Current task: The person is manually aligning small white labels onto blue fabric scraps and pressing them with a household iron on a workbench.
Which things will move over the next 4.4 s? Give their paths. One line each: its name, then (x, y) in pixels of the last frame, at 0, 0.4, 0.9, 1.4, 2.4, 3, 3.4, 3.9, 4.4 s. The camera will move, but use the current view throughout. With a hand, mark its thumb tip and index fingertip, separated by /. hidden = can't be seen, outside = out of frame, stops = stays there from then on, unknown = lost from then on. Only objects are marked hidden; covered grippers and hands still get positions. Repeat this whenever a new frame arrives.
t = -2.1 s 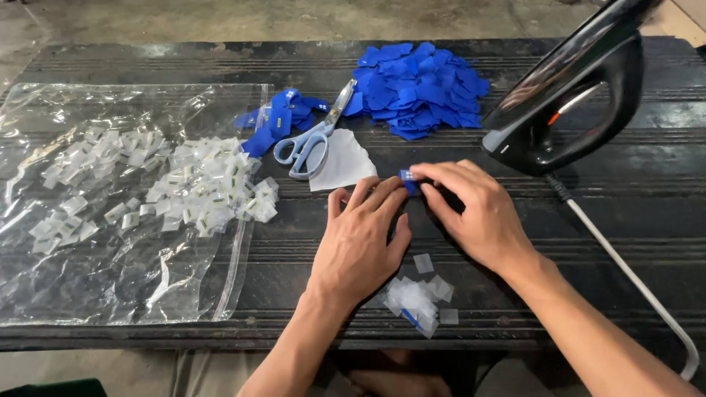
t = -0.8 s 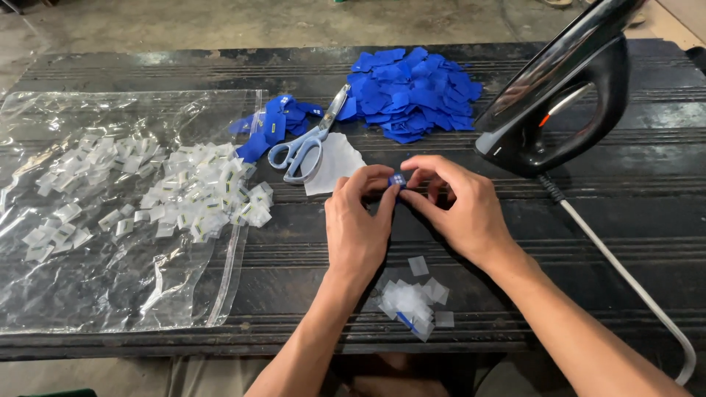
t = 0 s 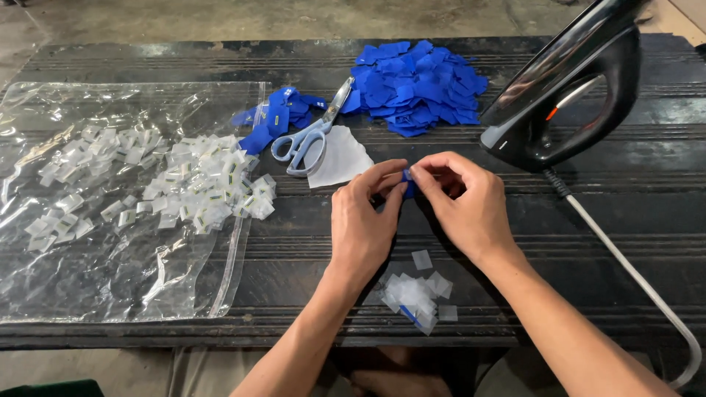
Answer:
blue fabric scrap with white logo: (408, 183) (408, 180) (398, 174) (405, 173) (400, 178) (393, 174) (393, 174) (382, 163) (285, 89)
clear backing film square: (407, 174) (409, 171) (400, 170) (402, 169) (410, 169) (417, 261) (415, 272) hidden hidden
left hand: (404, 188)/(407, 165) (399, 186)/(399, 156) (391, 183)/(385, 156) (391, 180)/(384, 152) (385, 181)/(379, 153) (379, 178)/(369, 156) (378, 176)/(367, 156) (371, 169)/(364, 162) (304, 116)/(301, 106)
right hand: (413, 171)/(414, 169) (405, 175)/(416, 167) (399, 181)/(404, 174) (403, 180)/(404, 171) (408, 169)/(408, 166) (417, 270)/(422, 264) (410, 275)/(414, 259) (417, 182)/(434, 224) (415, 182)/(438, 230)

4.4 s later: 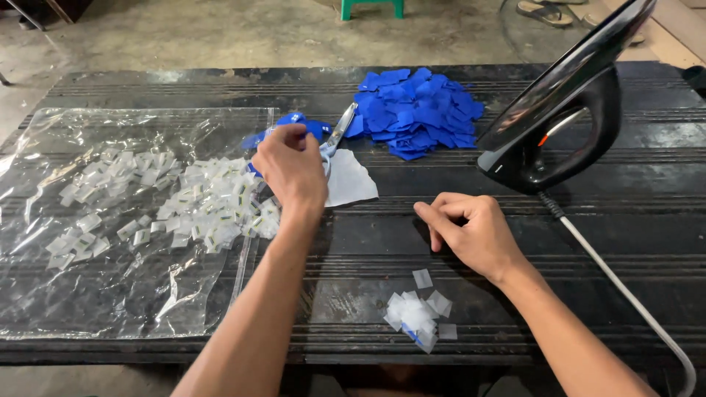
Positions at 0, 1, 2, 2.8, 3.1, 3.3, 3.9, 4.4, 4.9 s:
left hand: (310, 141)/(307, 132) (314, 141)/(311, 131) (357, 153)/(358, 141) (413, 222)/(425, 190) (410, 225)/(420, 178) (417, 230)/(416, 213) (401, 232)/(405, 211) (322, 220)/(331, 212) (328, 214)/(333, 200)
right hand: (414, 205)/(436, 252) (416, 205)/(442, 253) (415, 208)/(443, 254) (446, 194)/(441, 189) (449, 195)/(440, 193) (450, 192)/(442, 191) (443, 205)/(434, 201) (423, 221)/(414, 223) (411, 232)/(412, 230)

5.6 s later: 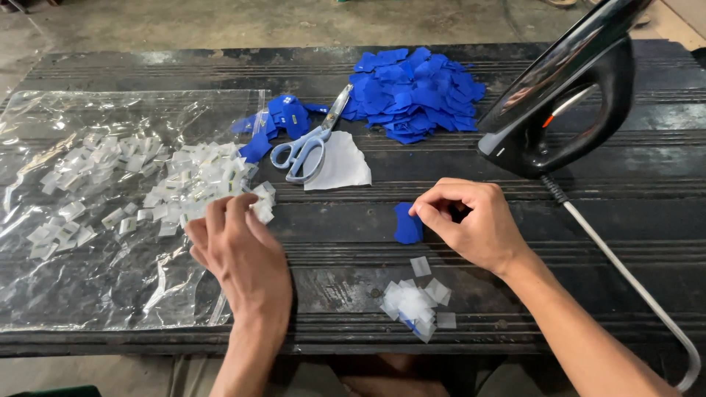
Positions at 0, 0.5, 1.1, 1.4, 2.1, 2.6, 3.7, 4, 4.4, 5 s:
small translucent label: hidden hidden hidden hidden (239, 224) (248, 222) (412, 195) (412, 199) (417, 194) (418, 193)
left hand: (251, 219)/(254, 203) (257, 214)/(257, 205) (262, 209)/(264, 206) (264, 214)/(265, 206) (242, 211)/(248, 198) (264, 215)/(251, 211) (406, 188)/(406, 180) (407, 193)/(407, 182) (397, 186)/(405, 175) (416, 197)/(409, 182)
right hand: (417, 203)/(414, 217) (417, 205)/(414, 218) (417, 206)/(415, 221) (416, 206)/(416, 222) (416, 206)/(414, 222) (415, 206)/(416, 221) (418, 202)/(420, 183) (408, 212)/(413, 191) (411, 208)/(418, 185) (413, 210)/(421, 183)

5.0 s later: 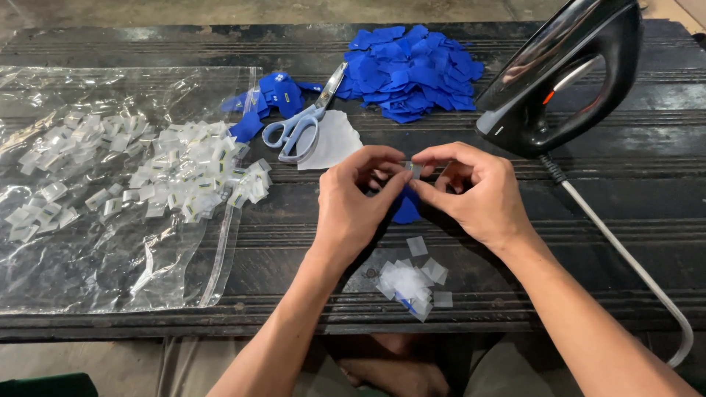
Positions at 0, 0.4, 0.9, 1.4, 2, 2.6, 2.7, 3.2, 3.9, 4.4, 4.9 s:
small translucent label: (414, 170) (404, 175) (406, 171) (406, 167) (405, 171) (412, 168) (419, 164) (430, 156) (407, 196) stops
left hand: (411, 174)/(404, 158) (396, 166)/(394, 151) (404, 169)/(400, 154) (401, 166)/(399, 159) (401, 166)/(400, 159) (386, 160)/(393, 152) (395, 171)/(403, 163) (433, 263)/(418, 179) (401, 213)/(397, 192) stops
right hand: (408, 188)/(417, 161) (406, 191)/(411, 178) (409, 181)/(410, 165) (413, 182)/(416, 151) (405, 190)/(409, 160) (408, 185)/(417, 160) (412, 183)/(423, 157) (426, 170)/(432, 151) (411, 209)/(410, 183) stops

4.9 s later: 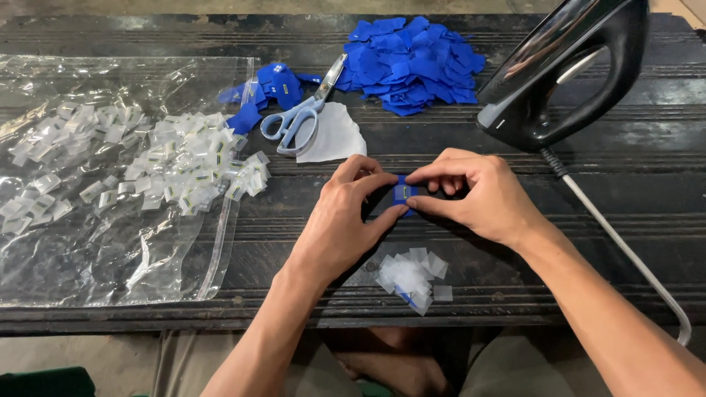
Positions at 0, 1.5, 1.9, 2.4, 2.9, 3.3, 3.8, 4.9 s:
white pressing cloth: (332, 135) (332, 135) (332, 135) (332, 135) (332, 135) (332, 135) (332, 135) (358, 133)
left hand: (402, 211)/(395, 182) (400, 209)/(394, 181) (401, 210)/(394, 182) (400, 209)/(393, 180) (399, 209)/(394, 180) (400, 208)/(394, 180) (400, 208)/(395, 180) (375, 179)/(377, 146)
right hand: (409, 204)/(407, 179) (407, 204)/(406, 181) (407, 205)/(405, 182) (408, 204)/(407, 178) (405, 205)/(404, 183) (407, 205)/(404, 181) (424, 186)/(417, 170) (448, 148)/(429, 135)

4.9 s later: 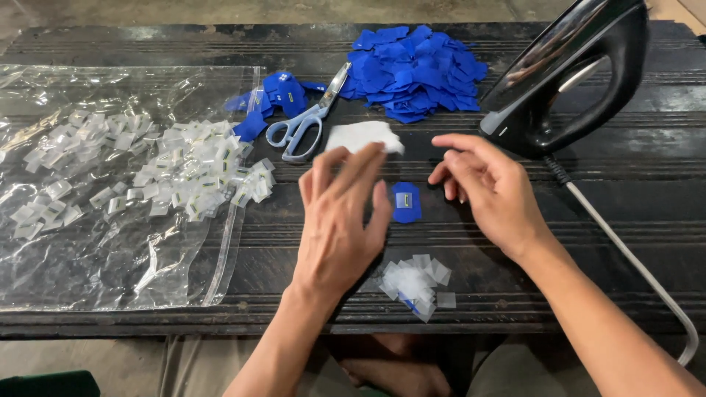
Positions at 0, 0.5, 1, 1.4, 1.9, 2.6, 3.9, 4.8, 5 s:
white pressing cloth: (363, 141) (412, 175) (412, 206) stops
black household iron: (568, 79) (568, 79) (568, 79) (568, 79) (568, 79) (560, 58) (541, 178) (534, 176) (535, 177)
left hand: (379, 186)/(382, 154) (411, 233)/(423, 222) (422, 232)/(400, 184) stops
right hand: (451, 156)/(432, 143) (436, 172)/(437, 157) (426, 193)/(427, 184) (441, 176)/(435, 176) (513, 137)/(551, 137) (597, 63)/(589, 92) (527, 123)/(542, 143) (521, 120)/(540, 145) (523, 121)/(541, 148)

